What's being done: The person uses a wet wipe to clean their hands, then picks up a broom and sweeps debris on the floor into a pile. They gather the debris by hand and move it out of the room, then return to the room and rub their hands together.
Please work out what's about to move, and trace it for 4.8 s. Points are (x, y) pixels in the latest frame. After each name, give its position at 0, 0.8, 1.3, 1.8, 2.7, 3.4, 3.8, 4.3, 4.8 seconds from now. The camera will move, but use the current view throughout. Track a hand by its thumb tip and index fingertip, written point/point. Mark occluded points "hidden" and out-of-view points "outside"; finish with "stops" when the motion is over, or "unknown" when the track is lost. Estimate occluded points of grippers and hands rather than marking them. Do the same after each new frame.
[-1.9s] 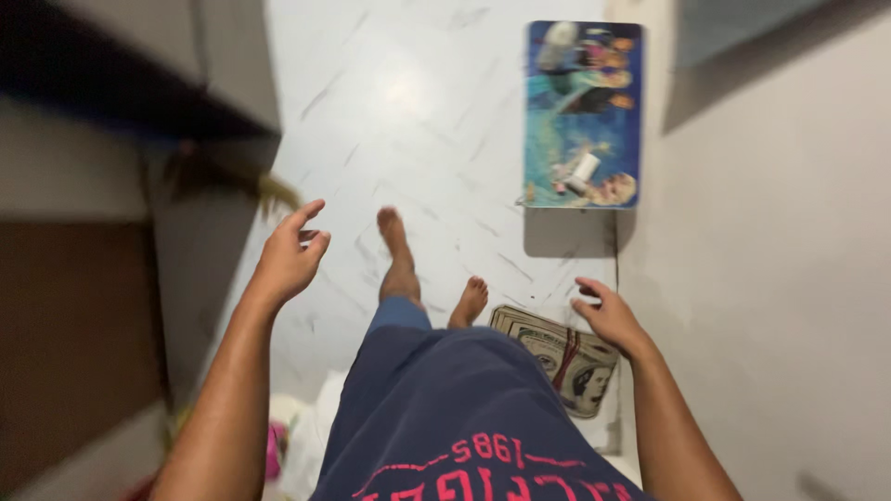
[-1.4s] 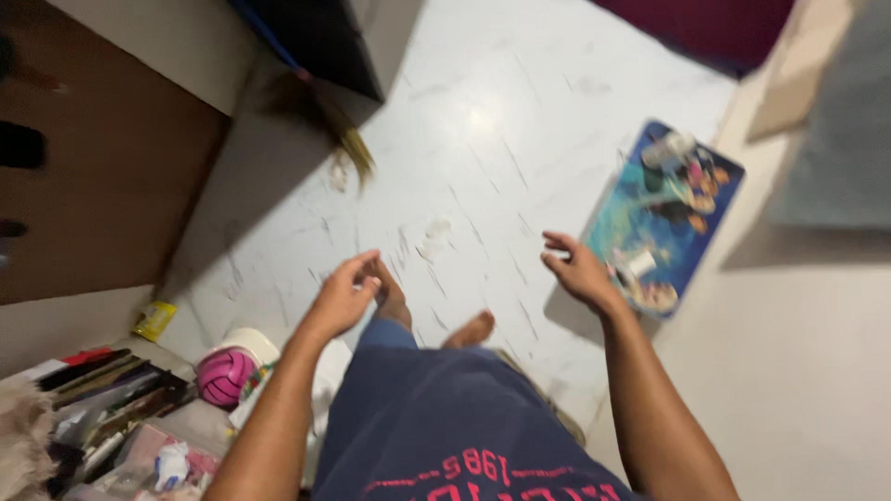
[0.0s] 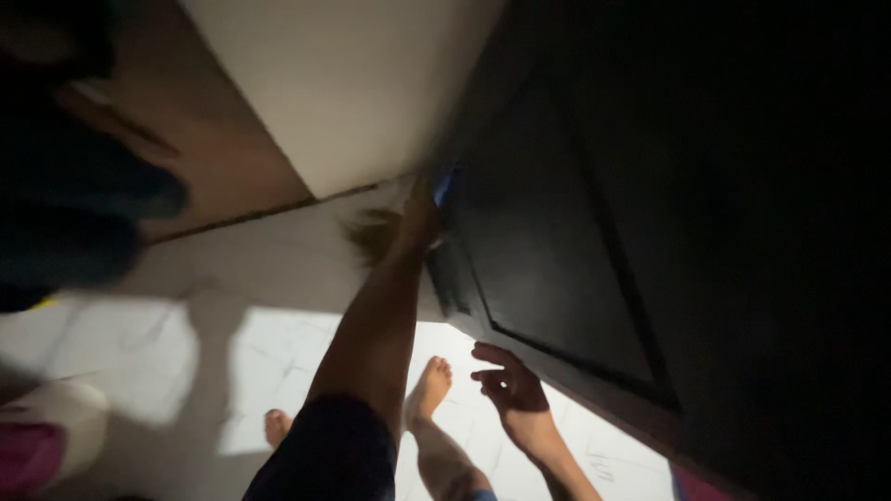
grass broom with blue handle: (429, 209) (362, 299) (328, 300) (283, 420) (259, 398) (304, 331) (308, 331) (291, 313) (289, 326)
white wet wipe: (367, 491) (367, 491) (367, 491) (367, 491) (367, 491) (380, 469) (394, 445) (419, 353) (387, 344)
left hand: (441, 213)/(426, 180) (357, 230)/(322, 186) (303, 373)/(281, 366) outside outside (277, 464)/(269, 428) (274, 452)/(273, 413) (258, 444)/(249, 405) (250, 448)/(239, 411)
right hand: (485, 381)/(479, 349) (491, 380)/(483, 344) (450, 367)/(431, 355) outside/(269, 494) outside (362, 475)/(387, 469) (374, 447)/(390, 434) (406, 367)/(413, 351) (388, 337)/(396, 322)

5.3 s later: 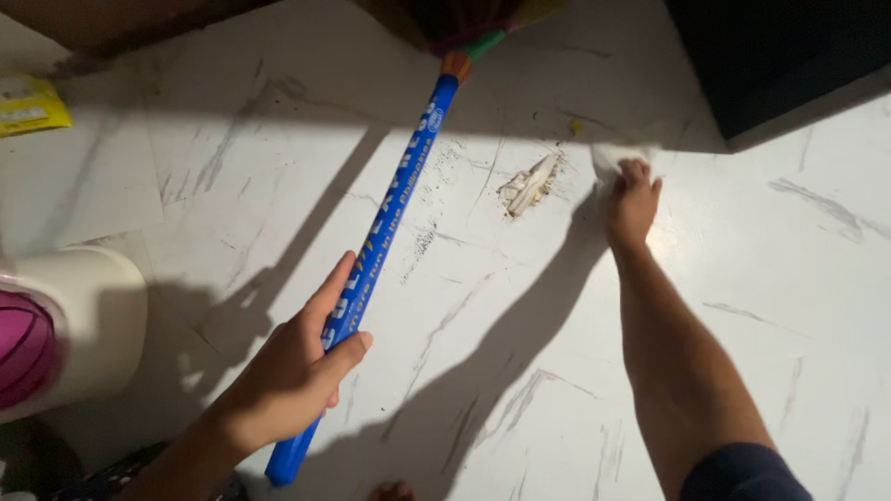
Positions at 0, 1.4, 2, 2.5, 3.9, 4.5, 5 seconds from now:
grass broom with blue handle: (434, 117) (451, 125) (446, 130) (455, 127) (451, 122) (442, 127) (452, 130)
white wet wipe: (622, 163) (516, 192) (530, 196) (551, 200) (480, 217) (534, 171) (516, 198)
crumpled soiled paper debris: (530, 185) (504, 210) (523, 199) (550, 209) hidden hidden hidden
left hand: (371, 343)/(343, 260) (388, 342)/(357, 252) (386, 348)/(354, 256) (388, 345)/(363, 252) (382, 336)/(359, 240) stops
right hand: (623, 175)/(615, 165) (540, 219)/(520, 191) (549, 191)/(549, 184) (564, 184)/(568, 185) (487, 239)/(478, 226) (548, 170)/(540, 163) (535, 206)/(524, 205)

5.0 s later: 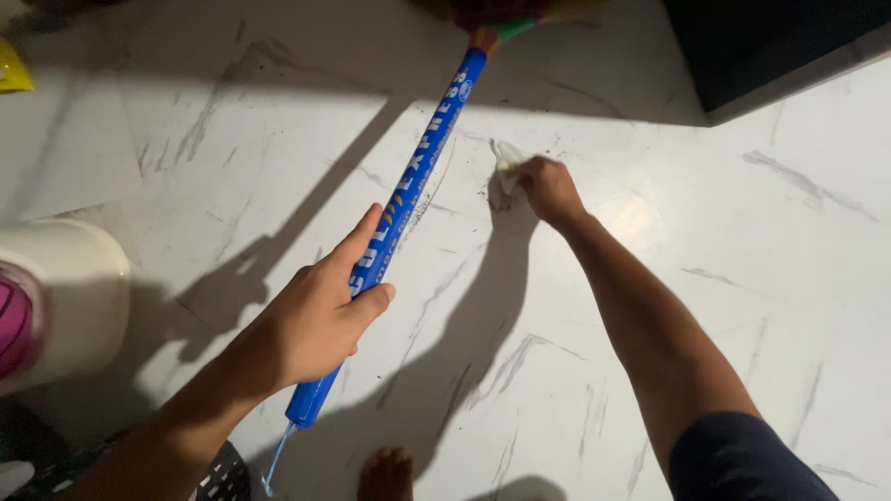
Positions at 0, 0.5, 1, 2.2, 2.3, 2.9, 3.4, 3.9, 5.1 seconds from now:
grass broom with blue handle: (459, 88) (453, 79) (460, 68) (612, 153) hidden (423, 233) hidden hidden hidden
white wet wipe: (507, 167) (500, 186) (585, 191) outside outside hidden hidden hidden hidden
left hand: (396, 291)/(367, 204) (391, 286)/(362, 199) (395, 286)/(364, 195) outside unknown
right hand: (524, 176)/(513, 175) (500, 204)/(496, 197) (606, 177)/(585, 178) outside unknown

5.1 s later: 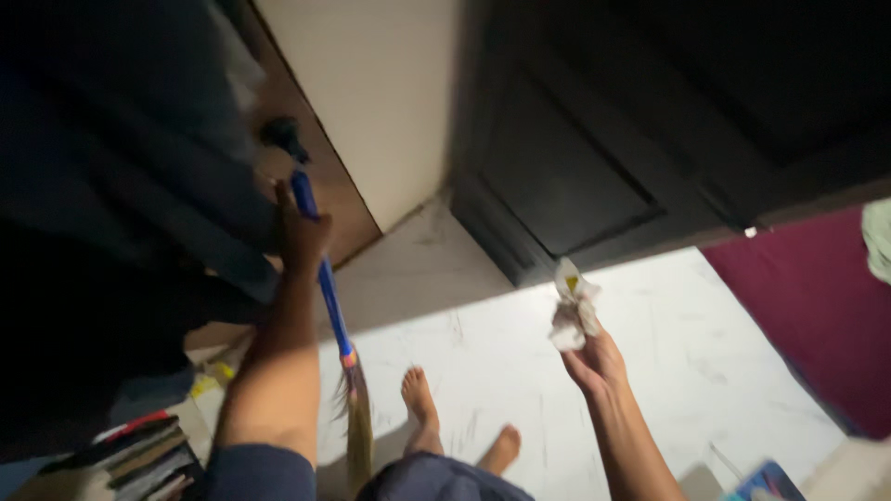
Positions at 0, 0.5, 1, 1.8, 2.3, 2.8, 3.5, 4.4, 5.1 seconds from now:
grass broom with blue handle: (341, 334) (371, 294) (369, 301) (390, 158) (371, 86) (366, 231) (332, 213) outside outside
white wet wipe: (574, 306) (576, 341) (582, 347) (523, 202) (495, 85) (516, 133) (535, 220) (565, 417) outside
crumpled soiled paper debris: (572, 312) (575, 346) (581, 352) (523, 208) (494, 93) (513, 141) (533, 228) (564, 424) outside
brown wooden door: (223, 153) (223, 153) (223, 153) (223, 153) (223, 153) (223, 153) (201, 173) (173, 340) (203, 471)
left hand: (321, 216)/(279, 182) (336, 211)/(288, 177) (319, 190)/(274, 159) outside outside (344, 127)/(293, 71) (344, 219)/(321, 200) outside outside
right hand: (589, 303)/(579, 295) (594, 333)/(581, 327) (595, 339)/(580, 335) (540, 204)/(522, 196) (508, 81)/(491, 69) (536, 135)/(519, 121) (554, 222)/(535, 216) (582, 410)/(561, 401) outside

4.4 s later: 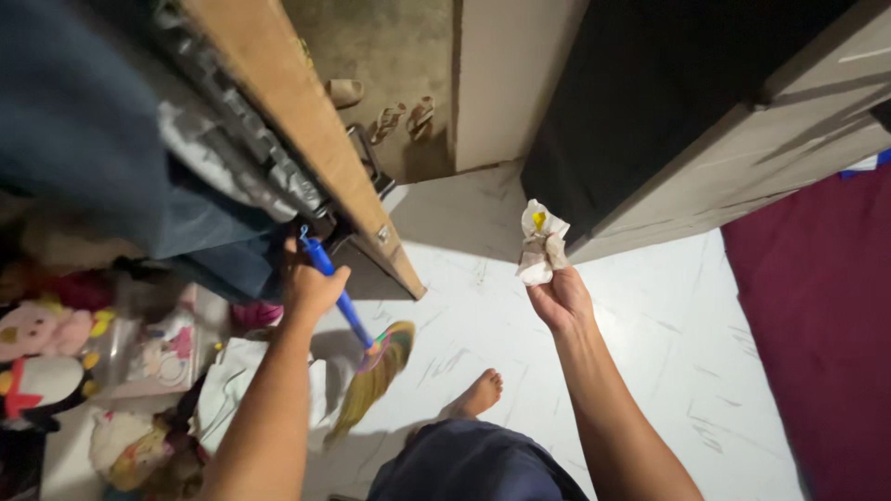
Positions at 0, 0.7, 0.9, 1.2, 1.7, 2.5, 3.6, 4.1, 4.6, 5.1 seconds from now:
grass broom with blue handle: (362, 334) (327, 406) (409, 419) (497, 427) (591, 417) (356, 163) (357, 130) (282, 72) (268, 48) (258, 60)
white wet wipe: (542, 244) (607, 459) (693, 479) (758, 455) (709, 325) (496, 107) outside outside outside (232, 13)
crumpled soiled paper debris: (539, 249) (608, 359) (667, 384) (693, 397) (666, 337) (517, 188) (422, 56) (314, 15) hidden hidden
brown wooden door: (285, 118) (230, 328) stops
left hand: (343, 269)/(314, 241) (301, 393)/(294, 399) (398, 437)/(414, 428) (508, 474)/(509, 450) (571, 455)/(568, 439) (373, 200)/(373, 201) (379, 159)/(368, 155) (317, 98)/(307, 99) (287, 55)/(290, 60) (273, 66)/(272, 76)
right hand: (558, 238)/(544, 232) (634, 360)/(623, 341) (695, 387)/(681, 368) (719, 401)/(708, 381) (691, 335)/(675, 322) (531, 178)/(518, 180) (432, 43)/(419, 47) outside/(310, 2) (279, 19)/(272, 25) (258, 34)/(263, 43)

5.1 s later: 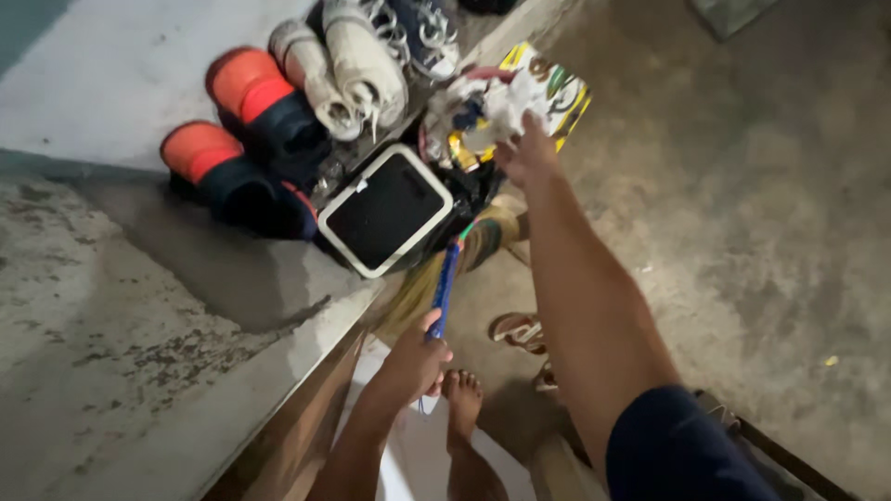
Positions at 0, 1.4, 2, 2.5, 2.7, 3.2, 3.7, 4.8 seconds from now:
grass broom with blue handle: (450, 264) outside outside outside outside outside outside outside
white wet wipe: (515, 111) (505, 255) (505, 255) hidden hidden hidden hidden hidden
left hand: (443, 346)/(437, 312) outside outside outside outside outside outside outside
right hand: (529, 117)/(523, 118) outside outside outside outside outside outside outside

